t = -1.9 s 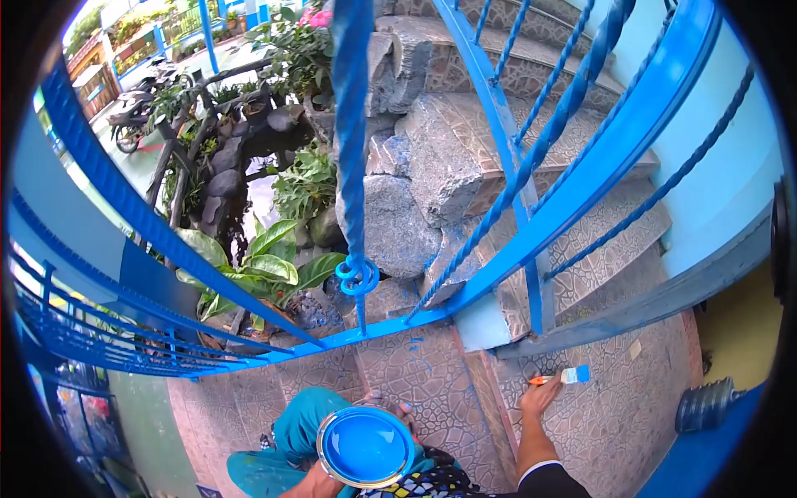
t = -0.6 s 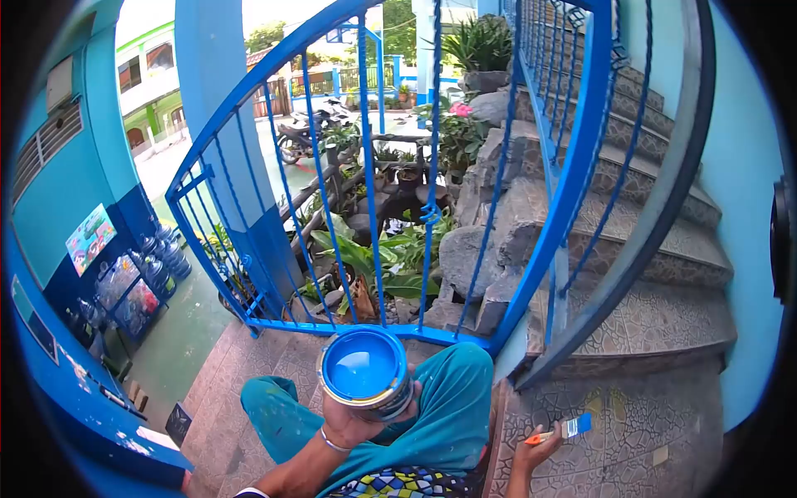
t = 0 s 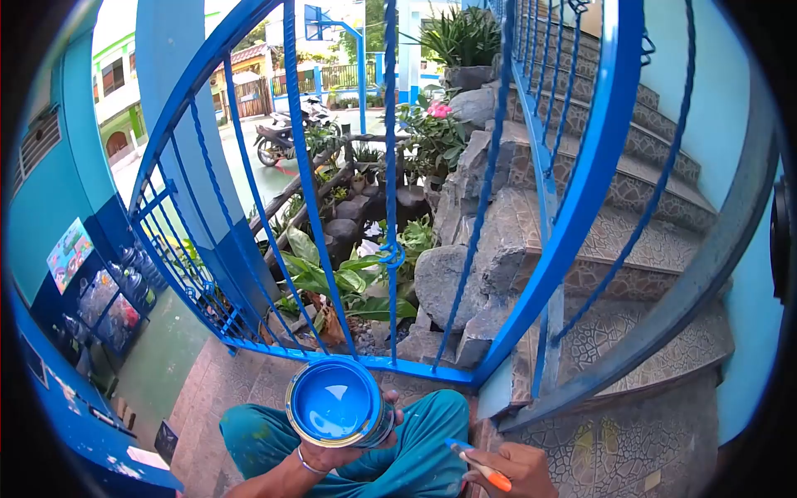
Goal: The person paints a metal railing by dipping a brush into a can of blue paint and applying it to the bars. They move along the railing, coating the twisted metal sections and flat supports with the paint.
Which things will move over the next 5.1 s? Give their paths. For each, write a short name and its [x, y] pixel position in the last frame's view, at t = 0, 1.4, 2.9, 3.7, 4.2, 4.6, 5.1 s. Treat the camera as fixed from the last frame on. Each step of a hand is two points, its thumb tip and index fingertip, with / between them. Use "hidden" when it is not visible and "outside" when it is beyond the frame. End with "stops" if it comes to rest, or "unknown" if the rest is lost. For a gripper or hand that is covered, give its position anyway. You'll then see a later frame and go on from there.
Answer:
open can of blue paint: [339, 406] [336, 323] [352, 335] [342, 339] [303, 322] [277, 316] [267, 324]
paintbrush with orange-tipped handle: [478, 466] [439, 258] [365, 268] [466, 277] [437, 272] [445, 281] [466, 278]
left hand: [327, 381]/[371, 383] [301, 308]/[343, 302] [318, 321]/[346, 318] [303, 321]/[346, 319] [274, 308]/[325, 309] [256, 306]/[303, 304] [243, 314]/[288, 309]
right hand: [473, 469]/[475, 451] [428, 252]/[440, 247] [356, 266]/[373, 254] [461, 280]/[481, 273] [429, 280]/[438, 266] [430, 286]/[441, 271] [456, 283]/[474, 274]

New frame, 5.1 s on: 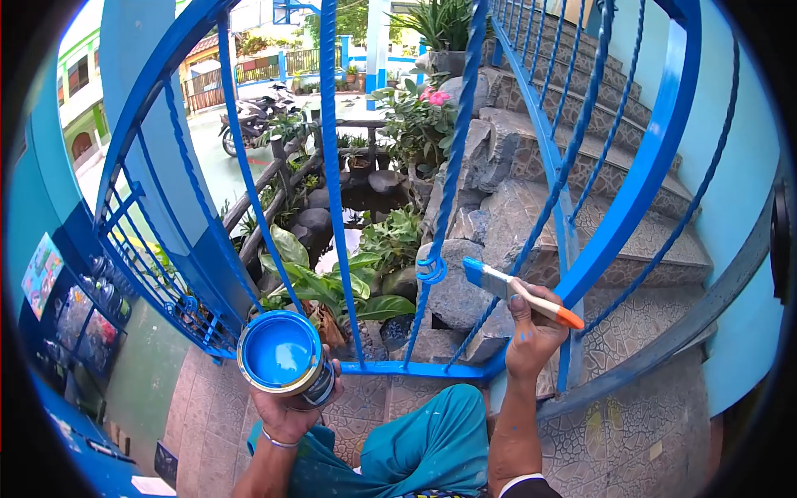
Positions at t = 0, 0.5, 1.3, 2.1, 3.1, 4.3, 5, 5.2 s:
paintbrush with orange-tipped handle: [519, 293] [495, 279] [553, 345] [474, 224] [454, 227] [456, 222] [465, 227] [471, 225]
right hand: [510, 299]/[527, 287] [496, 284]/[510, 274] [539, 339]/[551, 335] [490, 212]/[485, 209] [466, 211]/[459, 207] [465, 208]/[456, 200] [474, 227]/[466, 211] [479, 225]/[472, 211]

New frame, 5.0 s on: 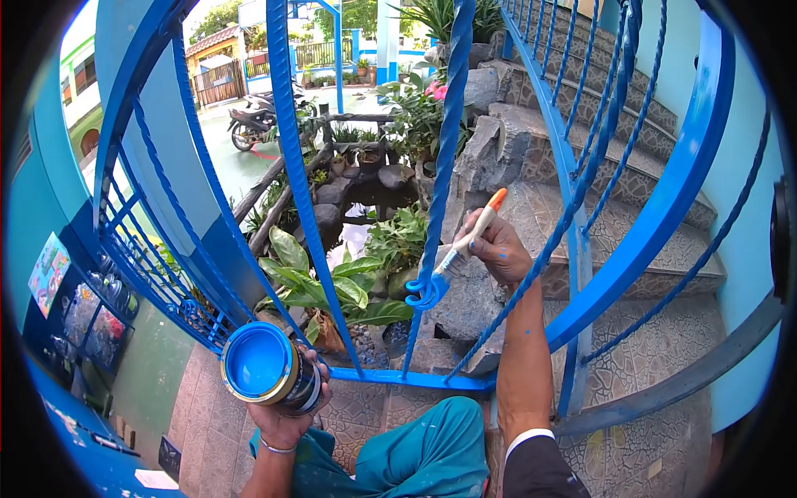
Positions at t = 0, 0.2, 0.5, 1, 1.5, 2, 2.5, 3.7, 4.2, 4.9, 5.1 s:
open can of blue paint: [270, 369] [270, 368] [271, 368] [273, 367] [274, 367] [273, 366] [273, 367] [281, 370] [278, 371] [288, 371] [292, 373]
paintbrush with orange-tipped handle: [463, 243] [470, 241] [475, 252] [469, 249] [467, 255] [478, 249] [503, 246] [482, 335] [488, 330] [468, 323] [451, 310]
right hand: [472, 243]/[465, 224] [478, 242]/[473, 224] [485, 251]/[481, 233] [479, 247]/[474, 230] [473, 249]/[470, 234] [483, 240]/[486, 225] [506, 235]/[518, 227] [490, 334]/[502, 330] [501, 339]/[516, 338] [453, 323]/[470, 312] [436, 318]/[447, 305]

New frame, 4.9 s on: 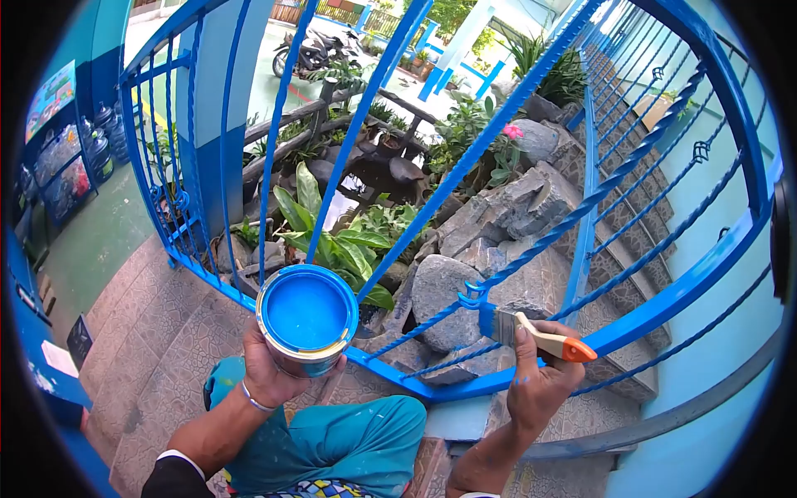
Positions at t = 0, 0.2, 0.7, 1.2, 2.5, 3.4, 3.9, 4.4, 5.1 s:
open can of blue paint: [306, 320] [311, 324] [314, 325] [310, 326] [308, 329] [310, 330] [310, 330] [307, 330] [293, 330]
paintbrush with orange-tipped handle: [530, 334] [524, 320] [509, 323] [486, 326] [442, 260] [448, 277] [480, 289] [527, 315] [493, 372]
left hand: [259, 303]/[317, 300] [256, 304]/[315, 301] [255, 306]/[306, 301] [261, 309]/[300, 304] [254, 309]/[299, 303] [256, 309]/[299, 304] [255, 309]/[298, 303] [257, 310]/[301, 304] [249, 308]/[316, 312]
right hand: [520, 330]/[534, 326] [508, 322]/[523, 315] [496, 325]/[510, 317] [474, 327]/[489, 319] [439, 287]/[444, 265] [437, 288]/[446, 270] [475, 302]/[484, 289] [512, 321]/[524, 308] [485, 373]/[503, 373]

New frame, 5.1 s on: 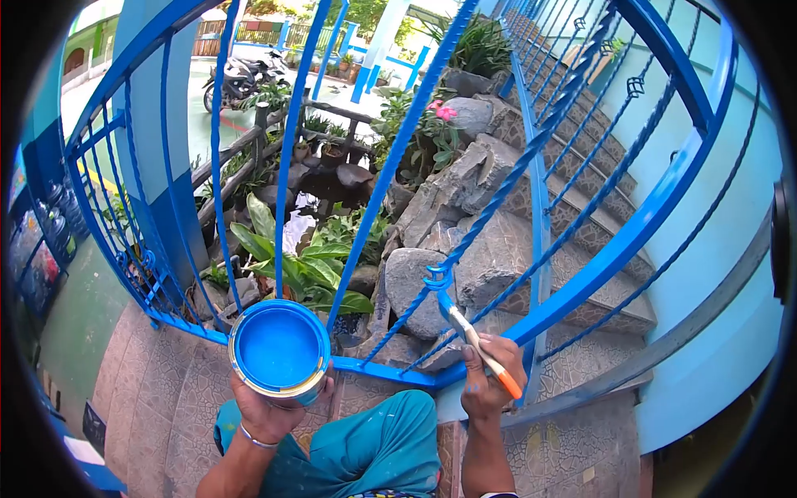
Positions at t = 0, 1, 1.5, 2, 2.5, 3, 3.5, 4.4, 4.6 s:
open can of blue paint: [280, 354] [279, 352] [280, 352] [281, 352] [278, 351] [282, 350] [277, 352] [300, 353] [302, 354]
paintbrush with orange-tipped handle: [476, 344] [486, 316] [479, 325] [476, 327] [503, 316] [501, 298] [537, 298] [303, 304] [334, 296]
left hand: [235, 344]/[296, 331] [243, 341]/[302, 333] [235, 341]/[298, 329] [231, 341]/[294, 327] [238, 342]/[299, 331] [239, 342]/[304, 332] [236, 343]/[301, 333] [250, 347]/[289, 329] [252, 347]/[291, 330]
right hand: [468, 346]/[485, 342] [487, 313]/[496, 311] [479, 323]/[489, 319] [476, 326]/[488, 322] [501, 321]/[511, 318] [486, 301]/[504, 294] [514, 304]/[534, 303] [284, 331]/[294, 293] [316, 306]/[333, 282]

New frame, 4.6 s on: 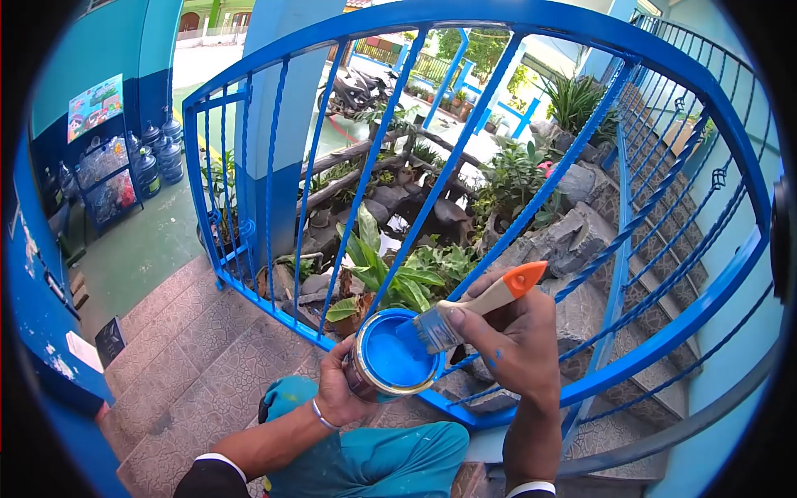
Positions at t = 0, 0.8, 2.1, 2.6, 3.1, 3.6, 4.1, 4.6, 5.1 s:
open can of blue paint: [394, 355] [395, 355] [392, 354] [391, 357] [368, 343] [371, 341] [377, 333] [411, 305] [417, 308]
paintbrush with orange-tipped handle: [470, 309] [475, 316] [573, 347] [603, 348] [545, 371] [576, 369] [565, 359] [585, 355] [583, 289]
left hand: [351, 335]/[390, 332] [353, 334]/[387, 332] [342, 330]/[383, 327] [336, 335]/[373, 330] [334, 328]/[392, 333] [349, 328]/[400, 333] [353, 320]/[407, 329] [372, 295]/[430, 298] [362, 291]/[405, 284]
right hand: [454, 312]/[470, 297] [464, 315]/[483, 297] [565, 349]/[582, 339] [583, 350]/[604, 345] [540, 363]/[556, 369] [564, 359]/[578, 361] [559, 353]/[575, 353] [567, 349]/[579, 348] [564, 290]/[574, 277]

